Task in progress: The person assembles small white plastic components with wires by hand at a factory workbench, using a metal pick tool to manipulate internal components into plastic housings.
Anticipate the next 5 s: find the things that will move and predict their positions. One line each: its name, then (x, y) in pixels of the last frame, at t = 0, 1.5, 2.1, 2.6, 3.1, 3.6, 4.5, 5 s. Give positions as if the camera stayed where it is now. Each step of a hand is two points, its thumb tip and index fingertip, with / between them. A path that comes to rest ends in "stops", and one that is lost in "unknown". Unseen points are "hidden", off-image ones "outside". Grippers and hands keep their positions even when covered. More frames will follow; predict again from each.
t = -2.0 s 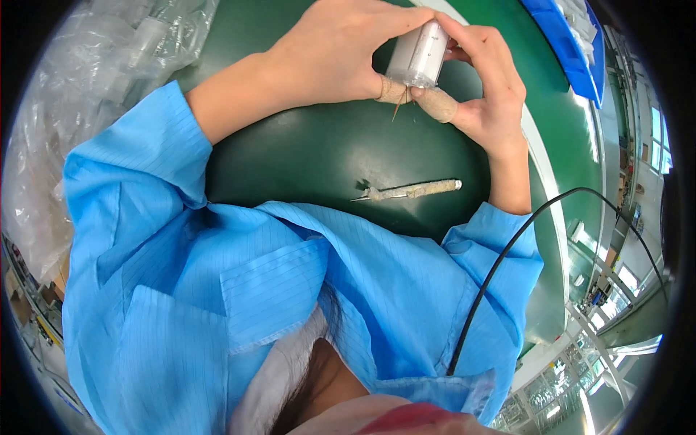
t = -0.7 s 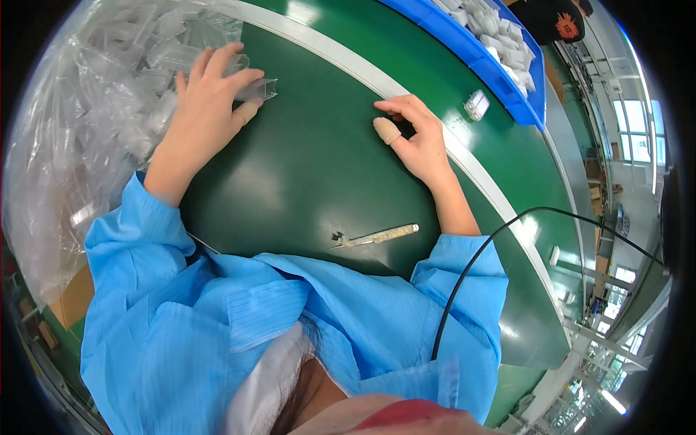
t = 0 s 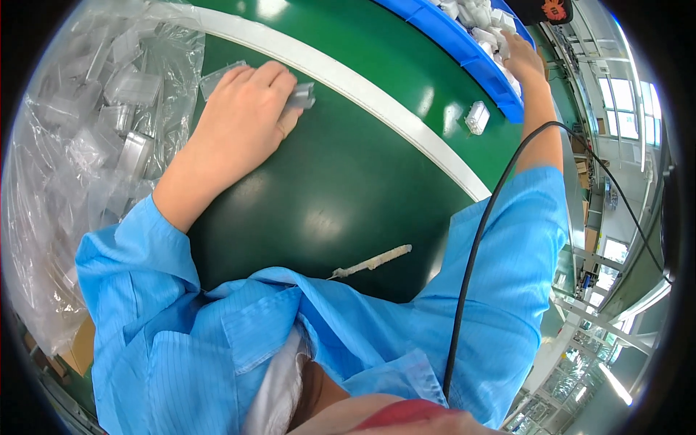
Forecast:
clear plastic housing: (296, 96) (289, 91) (303, 92) (304, 111) (305, 107) (303, 111) (334, 133) (343, 144)
white plastic component with wires: hidden (366, 92) (367, 108) (374, 121) (375, 114) (369, 122) (402, 126) (404, 124)
left hand: (293, 110)/(296, 87) (329, 104)/(330, 76) (335, 112)/(343, 83) (341, 131)/(350, 102) (337, 122)/(347, 94) (339, 130)/(350, 103) (348, 156)/(360, 124) (353, 165)/(364, 136)
right hand: (512, 58)/(504, 29) (407, 107)/(402, 75) (404, 109)/(390, 75) (379, 121)/(379, 95) (374, 113)/(366, 86) (381, 107)/(371, 77) (384, 134)/(389, 109) (391, 129)/(387, 109)

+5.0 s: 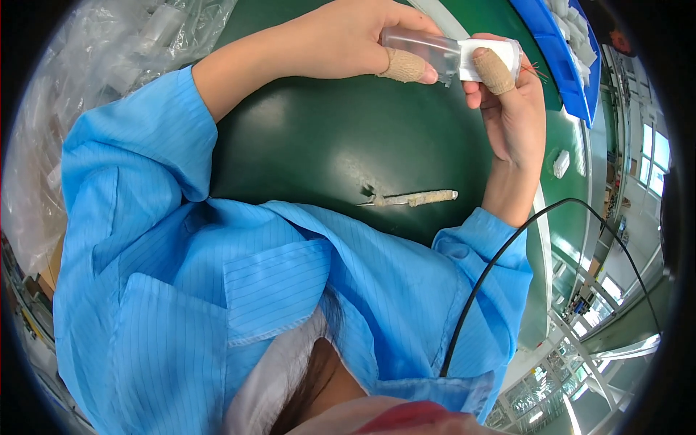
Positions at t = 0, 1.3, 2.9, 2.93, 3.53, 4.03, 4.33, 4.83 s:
clear plastic housing: (421, 54) (422, 46) (421, 23) (421, 22) (431, 31) (422, 44) (425, 45) (437, 54)
white plastic component with wires: (488, 61) (478, 51) (424, 25) (424, 24) (431, 31) (422, 44) (425, 45) (437, 54)
tape-wrapped metal pick tool: (411, 199) (411, 199) (393, 185) (393, 183) (468, 111) (435, 117) stops
left hand: (431, 79)/(445, 56) (436, 70)/(442, 39) (419, 66)/(440, 10) (418, 66)/(440, 11) (424, 85)/(452, 4) (415, 97)/(468, 16) (419, 102)/(471, 14) (420, 113)/(477, 17)
right hand: (476, 59)/(471, 41) (493, 45)/(475, 26) (392, 186)/(392, 177) (392, 184)/(391, 174) (466, 111)/(464, 77) (460, 136)/(441, 88) (460, 137)/(446, 91) (459, 137)/(446, 95)

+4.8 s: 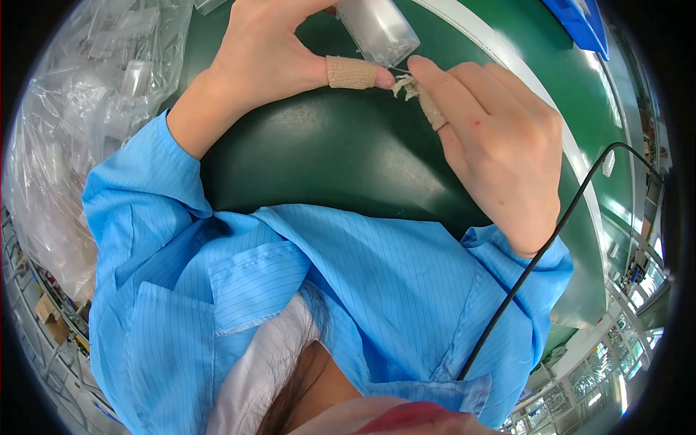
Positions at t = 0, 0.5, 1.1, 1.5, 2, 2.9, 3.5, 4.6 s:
clear plastic housing: (377, 28) (367, 25) (365, 5) (360, 6) (373, 21) (334, 1) (392, 26) (385, 24)
white plastic component with wires: (377, 28) (367, 25) (365, 5) (359, 2) (372, 17) outside (391, 23) (384, 21)
tape-wrapped metal pick tool: (424, 98) (404, 84) (430, 74) (519, 92) (496, 113) (453, 95) (513, 129) (520, 174)
left hand: (390, 96)/outside (388, 74)/outside (380, 54)/outside (366, 58)/outside (373, 106)/outside (356, 52)/outside (397, 113)/outside (401, 108)/outside
right hand: (456, 108)/(421, 67) (431, 98)/(414, 66) (435, 86)/(412, 63) (528, 89)/(497, 8) (448, 103)/(444, 72) (410, 80)/(400, 47) (450, 97)/(444, 67) (459, 119)/(451, 93)

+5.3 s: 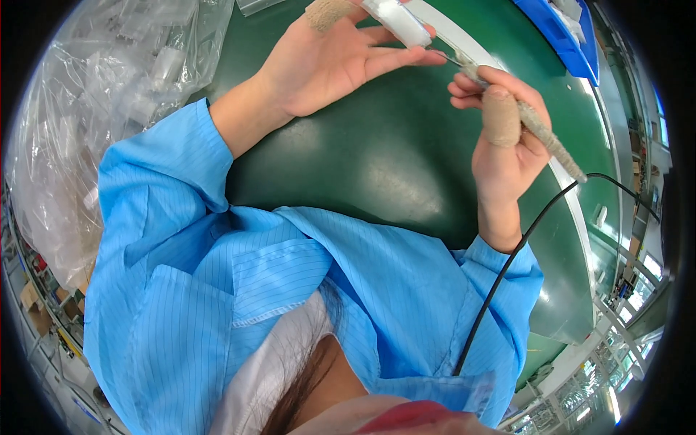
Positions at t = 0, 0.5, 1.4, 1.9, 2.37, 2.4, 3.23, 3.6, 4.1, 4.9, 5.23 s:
clear plastic housing: (398, 21) (398, 32) (402, 47) (403, 84) (411, 85) (411, 86) (408, 84) (412, 70) (416, 61) (396, 34) (401, 37)
white plastic component with wires: (398, 21) (398, 32) (402, 47) (403, 79) (410, 83) (411, 83) (408, 83) (411, 69) (418, 58) (401, 31) (408, 36)
tape-wrapped metal pick tool: (522, 112) (507, 108) (488, 131) (518, 122) (500, 151) (500, 152) (489, 156) (496, 156) (398, 112) stops
left hand: outside outside/(420, 26) (364, 5)/(423, 45) (424, 130)/(441, 52) (411, 129)/(436, 58) (410, 128)/(438, 58) (411, 125)/(438, 61) (415, 117)/(435, 53) (417, 128)/(470, 27) (397, 45)/(401, 18) (402, 49)/(409, 24)
right hand: (488, 93)/(478, 66) (463, 85)/(466, 61) (437, 101)/(438, 83) (478, 109)/(471, 93) (439, 135)/(442, 120) (440, 133)/(442, 119) (429, 134)/(435, 117) (437, 131)/(445, 114) (477, 67)/(434, 38) (429, 43)/(427, 18) (434, 51)/(430, 27)

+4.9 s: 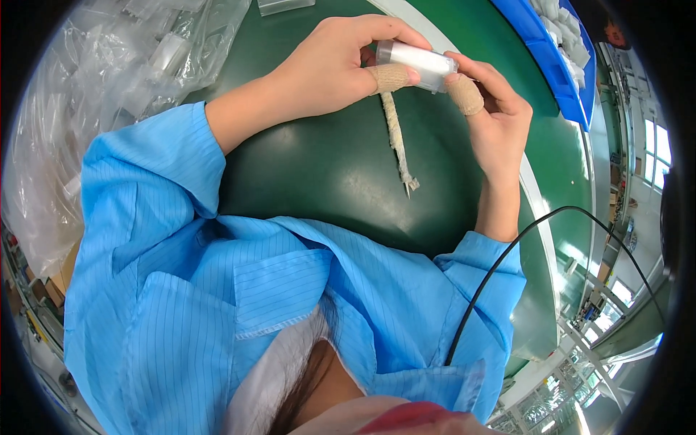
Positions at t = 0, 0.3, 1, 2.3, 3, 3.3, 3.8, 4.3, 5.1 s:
clear plastic housing: (414, 65) (420, 68) (400, 52) (417, 101) (412, 107) (419, 94) (426, 92) (437, 96) (419, 91)
white plastic component with wires: (421, 63) (428, 68) (413, 54) (417, 101) (412, 107) (419, 94) (426, 92) (437, 96) (419, 91)
left hand: (415, 78)/(424, 49) (418, 83)/(430, 57) (422, 91)/(434, 50) (406, 151)/(430, 76) (393, 159)/(426, 76) (405, 146)/(436, 66) (412, 132)/(426, 65) (420, 135)/(427, 70) (417, 142)/(425, 68)
right hand: (445, 80)/(448, 54) (448, 90)/(449, 64) (496, 68)/(419, 53) (384, 126)/(441, 71) (395, 161)/(443, 77) (409, 172)/(458, 69) (396, 138)/(436, 63) (409, 114)/(439, 58) (417, 124)/(433, 61)

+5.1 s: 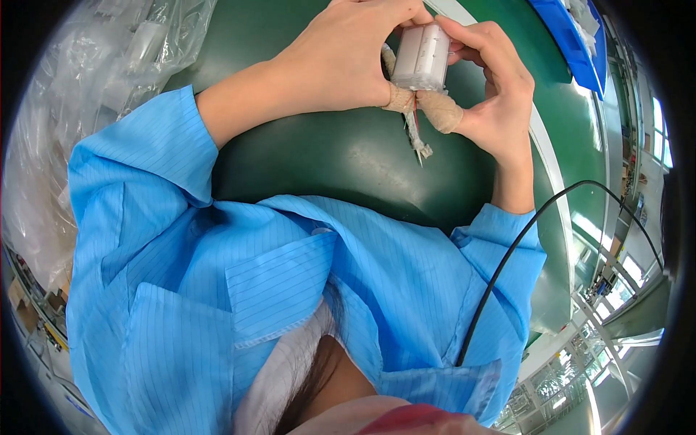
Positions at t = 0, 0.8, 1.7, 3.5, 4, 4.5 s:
clear plastic housing: (421, 57) (536, 63) stops
white plastic component with wires: (421, 57) (536, 63) stops
clear plastic housing: hidden outside outside outside outside (478, 35)
left hand: (423, 109)/(425, 29) (418, 13)/outside unknown
right hand: (422, 90)/(434, 21) (537, 38)/(558, 18) (454, 49)/(452, 47) (430, 32)/(431, 32) (427, 34)/(429, 31) (459, 30)/(464, 14)

